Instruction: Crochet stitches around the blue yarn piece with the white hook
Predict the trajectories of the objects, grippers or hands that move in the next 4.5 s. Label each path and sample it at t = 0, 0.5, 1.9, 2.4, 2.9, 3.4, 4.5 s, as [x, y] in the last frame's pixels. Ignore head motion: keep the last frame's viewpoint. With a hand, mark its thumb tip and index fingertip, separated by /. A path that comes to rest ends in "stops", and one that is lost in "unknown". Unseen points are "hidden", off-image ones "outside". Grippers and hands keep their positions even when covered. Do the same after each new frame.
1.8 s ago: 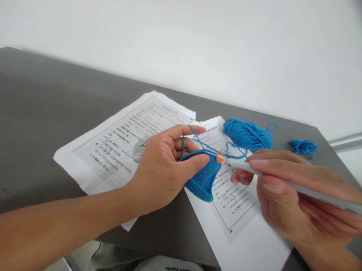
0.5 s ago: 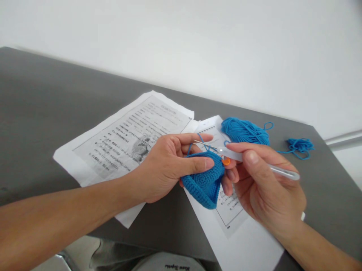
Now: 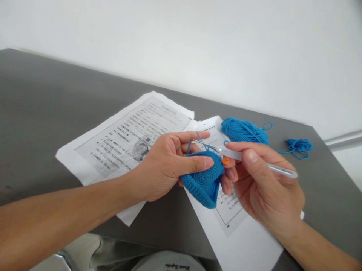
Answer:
white crochet hook: [246, 158] [251, 159] [250, 158] [247, 158] [248, 159] [248, 159] [268, 169]
blue crocheted piece with orange marker: [203, 180] [202, 178] [203, 180] [204, 182] [203, 183] [203, 181] [198, 172]
left hand: [231, 162]/[214, 136] [228, 162]/[211, 130] [226, 164]/[215, 137] [229, 167]/[218, 143] [229, 166]/[216, 140] [228, 165]/[216, 138] [214, 161]/[206, 127]
right hand: [244, 154]/[232, 146] [243, 157]/[236, 149] [249, 153]/[240, 150] [246, 153]/[236, 150] [245, 154]/[237, 150] [243, 153]/[235, 148] [240, 162]/[244, 149]

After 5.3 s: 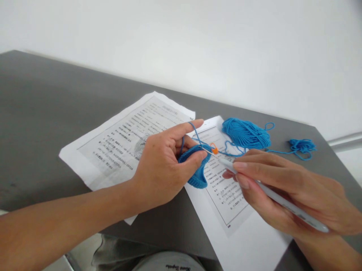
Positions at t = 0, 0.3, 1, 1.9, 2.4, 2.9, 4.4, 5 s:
white crochet hook: [260, 185] [256, 185] [238, 203] [256, 163] [257, 165] [256, 162] [259, 195] [239, 189]
blue crocheted piece with orange marker: [196, 169] [196, 166] [197, 164] [207, 183] [207, 183] [206, 181] [197, 166] [203, 177]
left hand: [210, 152]/[202, 123] [208, 149]/[201, 122] [209, 148]/[203, 121] [233, 168]/[219, 138] [234, 168]/[217, 137] [231, 166]/[215, 134] [207, 153]/[202, 118] [209, 162]/[215, 126]
right hand: [231, 181]/[231, 171] [226, 180]/[222, 166] [223, 186]/[215, 187] [256, 156]/[248, 154] [256, 157]/[247, 154] [254, 156]/[247, 149] [228, 184]/[225, 170] [222, 176]/[213, 171]

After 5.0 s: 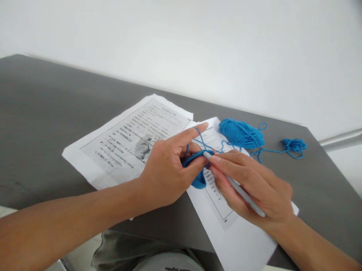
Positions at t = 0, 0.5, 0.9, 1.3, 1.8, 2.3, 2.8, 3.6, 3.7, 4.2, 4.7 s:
white crochet hook: [228, 179] [233, 175] [237, 177] [217, 172] [215, 171] [216, 173] [217, 174] [216, 178] [216, 179] [222, 182] [264, 161]
blue crocheted piece with orange marker: [199, 172] [198, 169] [196, 166] [195, 167] [194, 165] [194, 168] [192, 163] [190, 158] [189, 158] [188, 157] [192, 168]
left hand: [203, 158]/[209, 126] [213, 161]/[210, 124] [215, 154]/[206, 120] [219, 145]/[206, 125] [217, 146]/[203, 119] [218, 145]/[208, 124] [212, 150]/[200, 118] [200, 143]/[194, 107] [199, 143]/[195, 108] [198, 147]/[201, 116] [209, 156]/[214, 123]
right hand: [215, 169]/[206, 164] [217, 172]/[213, 162] [219, 172]/[215, 161] [218, 181]/[204, 173] [215, 181]/[201, 172] [216, 186]/[201, 174] [219, 188]/[202, 174] [224, 193]/[204, 175] [222, 194]/[203, 174] [233, 197]/[212, 184] [257, 155]/[252, 155]

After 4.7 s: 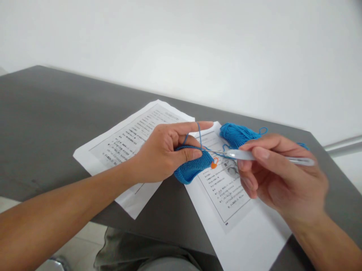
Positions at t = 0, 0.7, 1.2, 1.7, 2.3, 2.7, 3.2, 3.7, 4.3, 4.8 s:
white crochet hook: [257, 157] [237, 152] [224, 174] [213, 180] [245, 174] [254, 178] [262, 179] [251, 187] [258, 169] [229, 159]
blue crocheted piece with orange marker: [192, 166] [198, 164] [196, 167] [191, 165] [192, 164] [188, 166] [185, 169] [182, 170] [183, 175] [193, 177]
left hand: [208, 154]/[213, 124] [213, 153]/[205, 124] [218, 151]/[208, 129] [217, 141]/[209, 126] [208, 146]/[208, 125] [207, 152]/[208, 134] [201, 159]/[209, 143] [198, 161]/[204, 147] [201, 166]/[208, 154] [214, 170]/[216, 151]
right hand: [251, 151]/[246, 151] [230, 141]/[224, 148] [210, 167]/[199, 152] [206, 174]/[202, 147] [224, 173]/[223, 152] [232, 174]/[230, 156] [238, 175]/[229, 162] [232, 185]/[230, 172] [249, 167]/[238, 158] [230, 156]/[220, 149]

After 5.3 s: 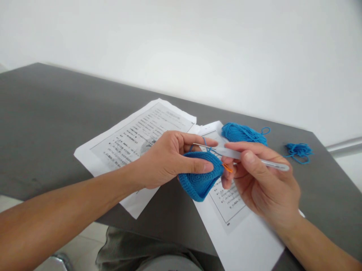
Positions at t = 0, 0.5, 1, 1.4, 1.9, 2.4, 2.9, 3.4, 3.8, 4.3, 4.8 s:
white crochet hook: [241, 157] [252, 161] [259, 165] [262, 165] [262, 167] [255, 173] [231, 177] [233, 172] [233, 181] [223, 172] [218, 170]
blue crocheted piece with orange marker: [200, 178] [200, 180] [199, 179] [198, 178] [198, 174] [195, 166] [197, 165] [200, 168] [198, 167] [198, 168] [196, 165]
left hand: [224, 172]/[221, 147] [224, 178]/[218, 141] [222, 175]/[216, 141] [221, 175]/[215, 142] [215, 173]/[213, 138] [210, 156]/[206, 131] [208, 153]/[208, 131] [219, 162]/[216, 136] [219, 153]/[212, 131] [221, 155]/[215, 136] [217, 155]/[209, 134]
right hand: [244, 153]/[233, 145] [246, 160]/[234, 150] [246, 164]/[236, 155] [251, 165]/[240, 154] [245, 164]/[237, 153] [232, 164]/[223, 157] [217, 170]/[208, 160] [219, 167]/[211, 156] [223, 168]/[211, 164] [223, 180]/[207, 170] [217, 174]/[204, 163]

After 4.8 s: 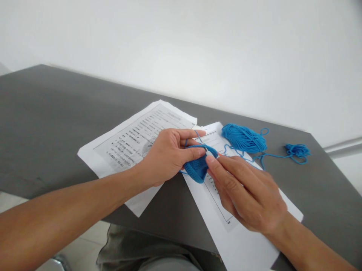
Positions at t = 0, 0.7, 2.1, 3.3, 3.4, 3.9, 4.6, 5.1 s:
white crochet hook: [218, 170] [238, 183] [255, 186] [246, 163] [238, 169] [224, 177] [241, 181] [256, 178]
blue crocheted piece with orange marker: [197, 165] [193, 158] [191, 161] [200, 164] [198, 163] [194, 162] [193, 165] [188, 160]
left hand: [217, 155]/[210, 135] [211, 147]/[208, 132] [202, 153]/[209, 142] [217, 153]/[213, 130] [217, 153]/[211, 127] [218, 147]/[212, 127] [214, 151]/[214, 131] [207, 150]/[209, 135]
right hand: [217, 174]/[205, 163] [227, 170]/[214, 169] [236, 178]/[225, 171] [230, 152]/[222, 150] [221, 160]/[215, 151] [214, 171]/[205, 156] [222, 175]/[217, 161] [233, 173]/[226, 160]

